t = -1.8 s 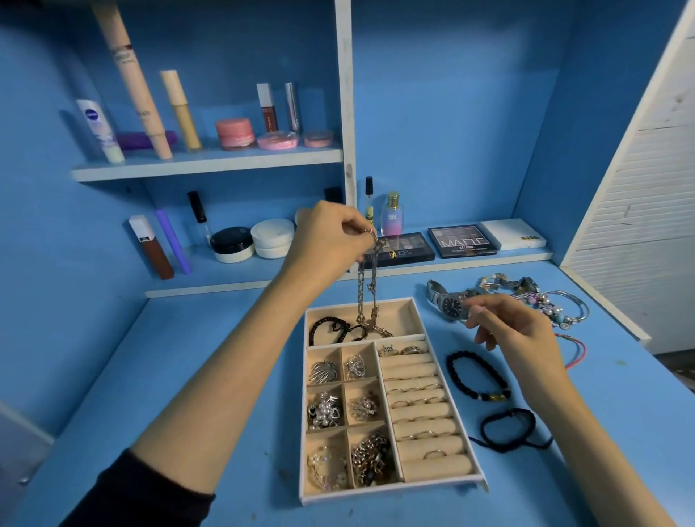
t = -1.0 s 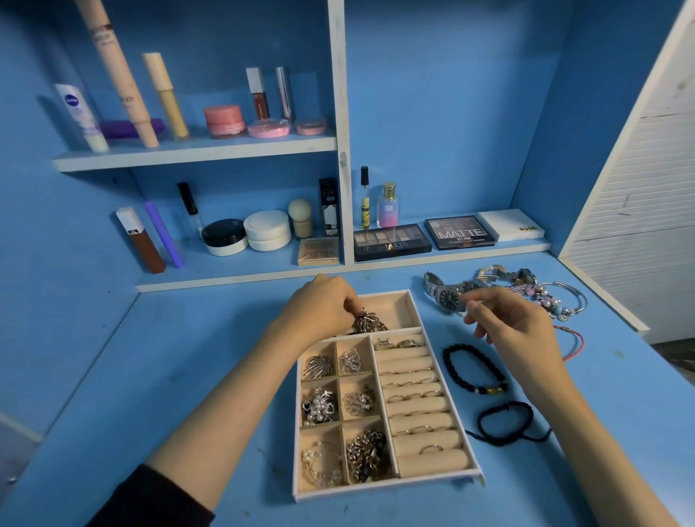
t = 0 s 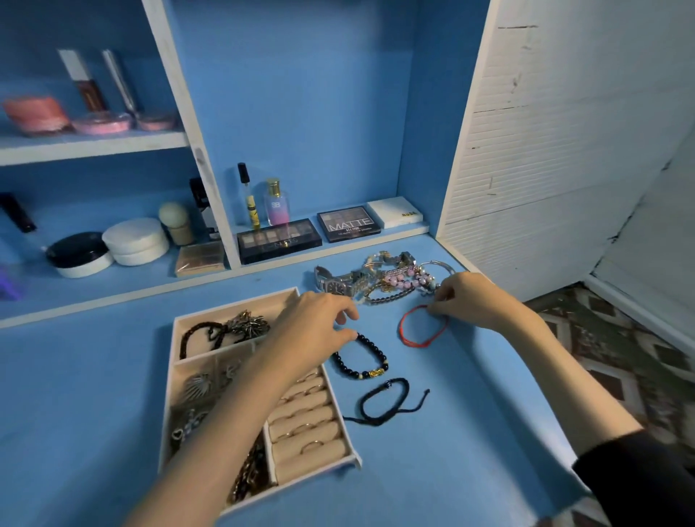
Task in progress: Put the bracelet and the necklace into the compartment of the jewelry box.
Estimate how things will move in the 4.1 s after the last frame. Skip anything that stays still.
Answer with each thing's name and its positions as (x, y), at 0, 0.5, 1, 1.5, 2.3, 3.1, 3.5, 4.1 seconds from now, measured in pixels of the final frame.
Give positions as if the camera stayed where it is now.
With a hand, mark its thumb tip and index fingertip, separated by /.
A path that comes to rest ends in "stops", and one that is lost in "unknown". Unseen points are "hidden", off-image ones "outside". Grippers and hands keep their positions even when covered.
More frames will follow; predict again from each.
black beaded bracelet with gold charm: (361, 356) (361, 353) (205, 321) (204, 320) (210, 334) stops
red string bracelet: (422, 326) (392, 286) (261, 284) (229, 283) (198, 331) (199, 338) (205, 338) (205, 338)
left hand: (363, 328)/(363, 312) (359, 316)/(356, 320) (197, 296)/(203, 297) (189, 298)/(195, 303) (154, 331)/(164, 309) (162, 334)/(172, 313) (171, 326)/(182, 306) (395, 378)/(387, 360)
right hand: (430, 309)/(438, 311) (413, 269)/(416, 273) (315, 265)/(314, 268) (281, 260)/(281, 263) (229, 306)/(233, 308) (213, 322)/(208, 302) (222, 316)/(217, 303) (411, 290)/(398, 290)

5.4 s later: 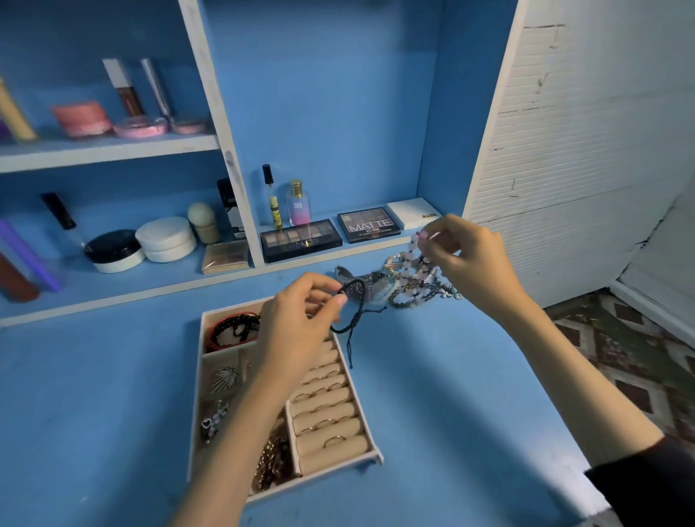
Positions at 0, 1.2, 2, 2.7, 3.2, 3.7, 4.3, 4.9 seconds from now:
black adjustable cord bracelet: (349, 308) (227, 332) (227, 332) hidden hidden hidden hidden hidden
pink beaded bracelet: (414, 261) (195, 297) (225, 327) (207, 334) (230, 330) (237, 328) (246, 324) (246, 324)
silver bangle with charms: (445, 281) (445, 281) (445, 281) (445, 281) (445, 281) (445, 281) (450, 278) (438, 262)
left hand: (343, 294)/(343, 290) (187, 308)/(202, 298) (192, 311)/(203, 301) (206, 320)/(211, 310) (213, 323)/(232, 302) (269, 308)/(285, 296) (398, 288)/(405, 277) (406, 300)/(412, 294)
right hand: (422, 236)/(420, 242) (203, 267)/(209, 271) (251, 311)/(244, 311) (232, 336)/(220, 337) (260, 317)/(238, 309) (308, 297)/(293, 292) (456, 292)/(450, 287) (456, 253)/(455, 254)

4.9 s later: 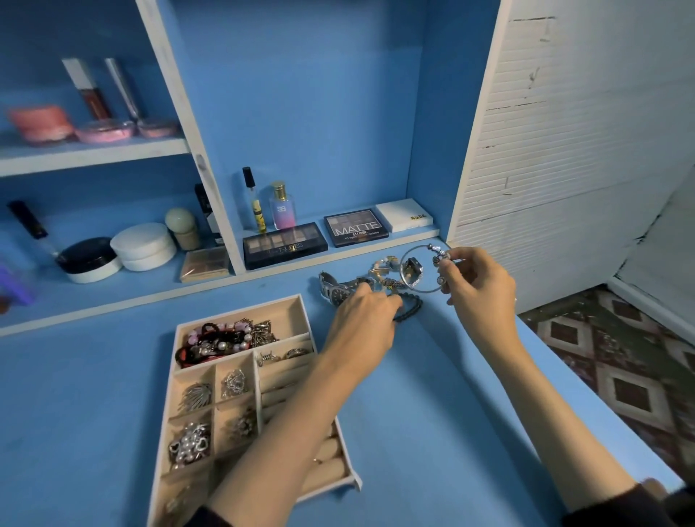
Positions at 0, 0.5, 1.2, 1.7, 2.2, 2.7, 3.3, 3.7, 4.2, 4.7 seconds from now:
dark braided metal bracelet: (405, 305) (321, 304) (213, 325) (221, 332) (225, 333) hidden hidden hidden (200, 341) (200, 341)
silver bangle with charms: (424, 268) (371, 264) (267, 283) (234, 289) (238, 295) (247, 326) (238, 331) stops
left hand: (392, 309)/(399, 301) (314, 269)/(324, 252) (191, 318)/(191, 303) (209, 317)/(212, 303) (210, 329)/(229, 300) (196, 333)/(206, 310) (203, 338)/(207, 308) (217, 330)/(223, 300) (337, 312)/(347, 298) (364, 305)/(376, 298)
right hand: (443, 258)/(442, 260) (399, 260)/(395, 260) (300, 274)/(295, 275) (268, 275)/(265, 273) (268, 277)/(262, 278) (266, 306)/(268, 309) (227, 337)/(228, 306) (245, 328)/(246, 301) (410, 285)/(396, 271) (422, 286)/(420, 286)

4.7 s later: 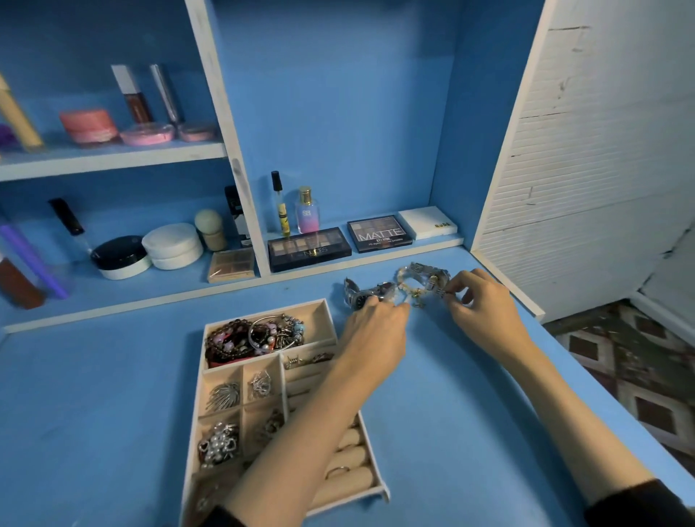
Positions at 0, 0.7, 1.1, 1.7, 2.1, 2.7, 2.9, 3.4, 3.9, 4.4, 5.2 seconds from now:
white beaded bracelet: (403, 303) (397, 321) (358, 320) (244, 326) (205, 348) stops
pale beaded bracelet with gold charms: (414, 281) (415, 282) (410, 280) (328, 281) (269, 299) (270, 328) (271, 330) (259, 334) hidden hidden (259, 335)
silver watch with round dark dial: (365, 297) (365, 297) (365, 297) (365, 297) (365, 297) (365, 297) (365, 297) (365, 297) (367, 301) (287, 257) (265, 286)
left hand: (392, 313)/(403, 305) (389, 311)/(397, 297) (360, 294)/(361, 269) (253, 298)/(250, 275) (218, 326)/(226, 309) (225, 334)/(234, 320) (224, 326)/(232, 306) (238, 336)/(241, 301) (295, 315)/(305, 289) (297, 303)/(287, 258) (223, 278)/(210, 252)
right hand: (450, 295)/(447, 296) (419, 285)/(423, 274) (410, 271)/(420, 279) (327, 252)/(336, 261) (261, 272)/(268, 279) (283, 305)/(295, 320) (285, 310)/(287, 300) (267, 331)/(261, 308) (364, 306)/(378, 287) (289, 252)/(300, 269) (291, 289)/(284, 276)

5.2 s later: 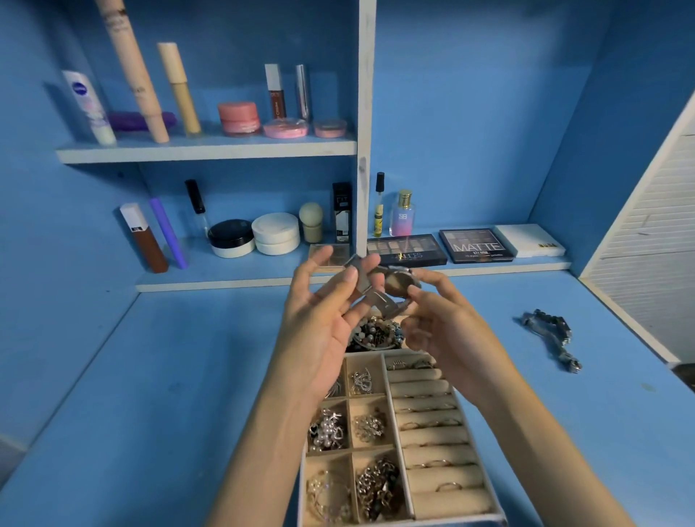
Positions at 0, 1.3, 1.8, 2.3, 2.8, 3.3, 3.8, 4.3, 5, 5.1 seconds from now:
silver watch with round dark dial: (393, 285) (393, 300) (406, 303) (405, 308) (409, 301) (399, 321) (408, 324) stops
silver watch with rectangular dial: (556, 329) (556, 329) (556, 329) (556, 329) (556, 329) (556, 329) (556, 329) (555, 335) (414, 284) (407, 285)
left hand: (355, 272)/(344, 245) (397, 289)/(387, 240) (375, 270)/(386, 260) (403, 297)/(400, 271) (385, 295)/(400, 267) (378, 311)/(393, 301) (378, 306)/(397, 291) (499, 328)/(515, 319) (416, 321)/(411, 296) (393, 312)/(397, 306)
right hand: (406, 291)/(401, 277) (394, 296)/(388, 303) (395, 284)/(393, 291) (403, 304)/(402, 267) (420, 309)/(418, 290) (410, 329)/(405, 307) (425, 324)/(403, 305) (572, 330)/(569, 328) (428, 266)/(416, 252) (424, 269)/(403, 255)

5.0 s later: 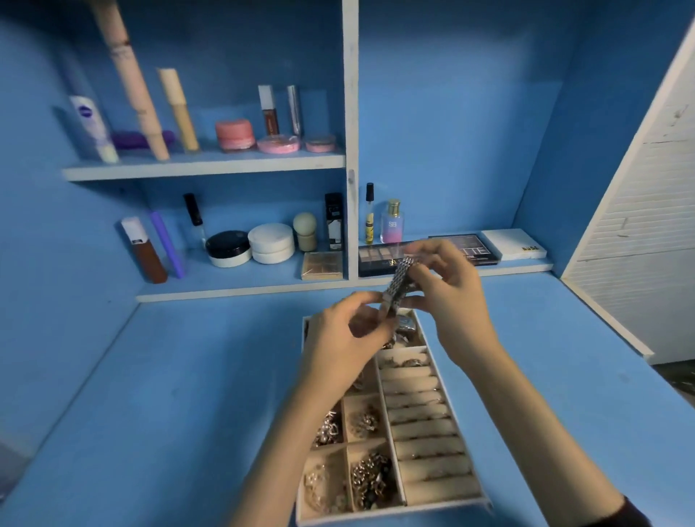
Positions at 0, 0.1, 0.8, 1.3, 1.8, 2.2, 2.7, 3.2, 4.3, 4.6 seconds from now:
silver watch with rectangular dial: (399, 285) (393, 286) (382, 290) (380, 302) (378, 326) (388, 313) (382, 298) (376, 296) (372, 328) (372, 328)
left hand: (403, 320)/(397, 297) (381, 312)/(385, 306) (381, 309)/(378, 312) (368, 299)/(366, 279) (393, 315)/(390, 282) (387, 315)/(371, 273) (388, 268)/(388, 245) (369, 278)/(361, 261) (336, 302)/(340, 305) (335, 316)/(336, 317)
right hand: (412, 268)/(400, 256) (410, 272)/(389, 259) (391, 276)/(401, 296) (395, 292)/(404, 304) (374, 304)/(371, 324) (402, 282)/(399, 293) (397, 274)/(373, 278) (376, 324)/(378, 287) (416, 332)/(419, 321) (425, 340)/(426, 347)

